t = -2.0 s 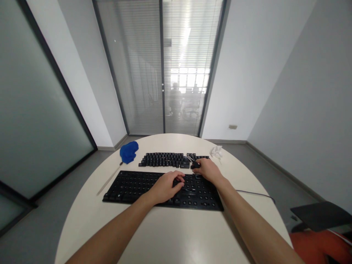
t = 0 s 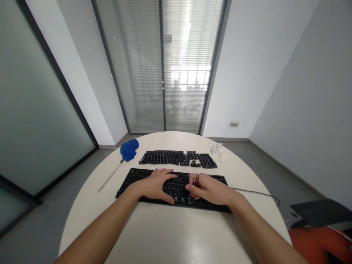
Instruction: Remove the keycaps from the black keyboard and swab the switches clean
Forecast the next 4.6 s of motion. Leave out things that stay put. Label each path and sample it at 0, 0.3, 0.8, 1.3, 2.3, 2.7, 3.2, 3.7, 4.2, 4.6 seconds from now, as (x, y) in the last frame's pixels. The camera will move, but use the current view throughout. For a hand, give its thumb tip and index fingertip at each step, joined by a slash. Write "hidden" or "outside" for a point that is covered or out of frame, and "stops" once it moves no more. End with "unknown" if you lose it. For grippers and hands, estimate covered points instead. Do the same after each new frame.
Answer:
wire keycap puller: (196, 183) (195, 187) (202, 186) (198, 189) (198, 182) (199, 174) (200, 173) (203, 176) (198, 175) (199, 175)
black keycap: (190, 200) (190, 200) (190, 200) (190, 200) (190, 199) (188, 186) (190, 185) (191, 191) (190, 186) (189, 185)
left hand: (173, 205)/(178, 177) (173, 206)/(178, 178) (172, 206)/(178, 178) (173, 206)/(178, 178) (174, 206)/(178, 178) (185, 188)/(189, 182) (188, 188)/(191, 183) (192, 191)/(192, 191) (191, 190)/(189, 191) (188, 184)/(189, 188)
right hand: (186, 187)/(192, 190) (186, 196)/(191, 196) (194, 201)/(192, 197) (190, 205)/(188, 201) (192, 190)/(191, 190) (193, 179)/(191, 178) (194, 176)/(194, 177) (197, 181)/(196, 182) (192, 182)/(191, 184) (194, 181)/(193, 183)

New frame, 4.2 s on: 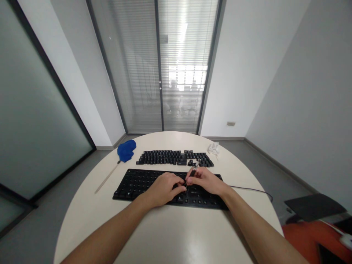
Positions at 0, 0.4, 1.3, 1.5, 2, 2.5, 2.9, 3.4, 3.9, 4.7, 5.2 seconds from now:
wire keycap puller: (193, 173) (194, 173) (191, 173) (190, 174) (191, 169) (186, 162) (185, 162) (188, 162) (186, 176) (177, 182) (186, 186)
black keycap: (185, 184) (184, 183) (182, 176) (181, 176) (183, 170) (181, 167) stops
left hand: (186, 188)/(185, 189) (184, 183)/(185, 187) (182, 179)/(183, 175) (181, 179)/(183, 175) (177, 180)/(179, 174) (174, 193)/(178, 184) (173, 195)/(178, 184) (174, 203)/(179, 185) (172, 208)/(173, 194) stops
right hand: (187, 181)/(186, 183) (189, 180)/(188, 181) (184, 177)/(181, 173) (184, 178)/(181, 175) (185, 172)/(185, 170) (183, 169)/(183, 166) (185, 169)/(184, 166) (186, 168)/(187, 166) (180, 174)/(181, 180) (172, 189)/(176, 194) (180, 197)/(179, 197)

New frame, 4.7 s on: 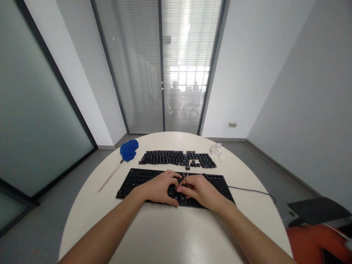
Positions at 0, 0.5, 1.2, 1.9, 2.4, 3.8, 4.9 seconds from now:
wire keycap puller: (181, 182) (191, 187) (193, 181) (198, 176) (198, 174) (195, 171) (195, 169)
black keycap: (183, 199) (183, 199) (184, 197) (187, 190) (187, 182) (185, 180) (184, 178)
left hand: (178, 208)/(177, 194) (177, 209)/(177, 194) (181, 207)/(181, 193) (185, 190)/(187, 188) (186, 182)/(191, 181) (188, 184)/(187, 179) (186, 181)/(186, 177)
right hand: (177, 189)/(180, 194) (186, 197)/(184, 197) (188, 187)/(186, 187) (193, 181)/(190, 181) (193, 178)/(190, 178) (191, 171)/(189, 170) (191, 169)/(188, 169)

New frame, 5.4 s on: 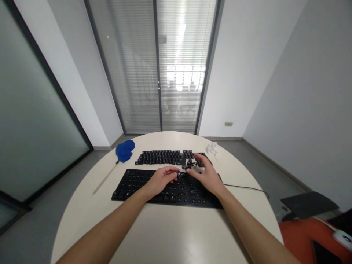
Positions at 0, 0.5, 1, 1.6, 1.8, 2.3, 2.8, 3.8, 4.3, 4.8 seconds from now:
wire keycap puller: (191, 166) (188, 173) (186, 172) (188, 172) (191, 173) (192, 174) (188, 175) (182, 165) (181, 163) (183, 158)
black keycap: (179, 175) (179, 175) (179, 173) (179, 175) (180, 174) (182, 175) (180, 175) (177, 166) stops
left hand: (179, 174)/(180, 171) (179, 173)/(180, 171) (180, 179)/(179, 174) (180, 181)/(182, 172) (178, 180)/(180, 170) (178, 180)/(182, 177) (179, 173)/(179, 173) (170, 198)/(173, 176) (169, 200)/(173, 175) (169, 206)/(174, 176)
right hand: (188, 169)/(193, 155) (183, 177)/(180, 173) (183, 176)/(180, 172) (184, 174)/(181, 171) (186, 175)/(183, 170) (187, 176)/(184, 171) (182, 179)/(180, 174) (181, 167)/(180, 165) (181, 168)/(180, 165) (180, 166)/(182, 158)

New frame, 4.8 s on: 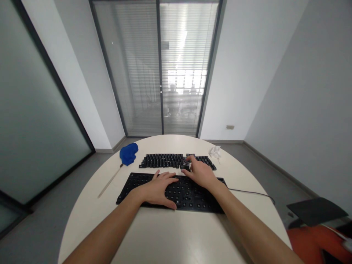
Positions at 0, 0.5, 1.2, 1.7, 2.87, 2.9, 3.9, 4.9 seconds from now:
wire keycap puller: (189, 163) (183, 182) (191, 177) (185, 187) (185, 185) (185, 186) (192, 175) (193, 175)
black keycap: (178, 203) (178, 203) (178, 203) (178, 203) (178, 203) (178, 202) (182, 188) (182, 184)
left hand: (176, 212)/(180, 181) (184, 185)/(185, 182) (182, 185)/(180, 186) (169, 213)/(176, 182) (170, 213)/(176, 182) (170, 213)/(176, 182) (182, 189)/(185, 186) (184, 179)/(181, 190)
right hand: (185, 170)/(187, 163) (189, 183)/(186, 184) (192, 177)/(188, 177) (183, 190)/(181, 190) (182, 190)/(181, 193) (182, 189)/(182, 193) (190, 177)/(186, 178) (186, 188)/(187, 175)

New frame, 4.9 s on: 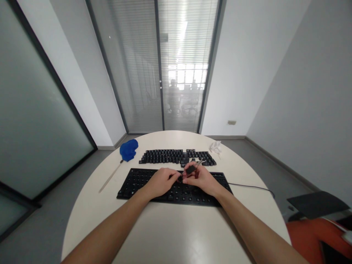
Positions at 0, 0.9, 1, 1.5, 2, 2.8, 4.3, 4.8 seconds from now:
wire keycap puller: (191, 169) (193, 172) (194, 173) (193, 176) (196, 172) (196, 172) (200, 175) (190, 177)
black keycap: (180, 178) (180, 178) (180, 179) hidden hidden (180, 184) (181, 165) (179, 165)
left hand: (181, 174)/(179, 184) (182, 174)/(181, 179) (182, 175)/(181, 179) (175, 169)/(175, 173) (176, 180)/(179, 181) (178, 185)/(181, 182) (180, 167)/(182, 165) (173, 169)/(173, 167)
right hand: (183, 182)/(185, 170) (183, 177)/(186, 175) (183, 179)/(185, 177) (183, 181)/(184, 181) (188, 171)/(189, 174) (192, 165)/(193, 170) (196, 163)/(196, 175) (185, 172)/(186, 178)

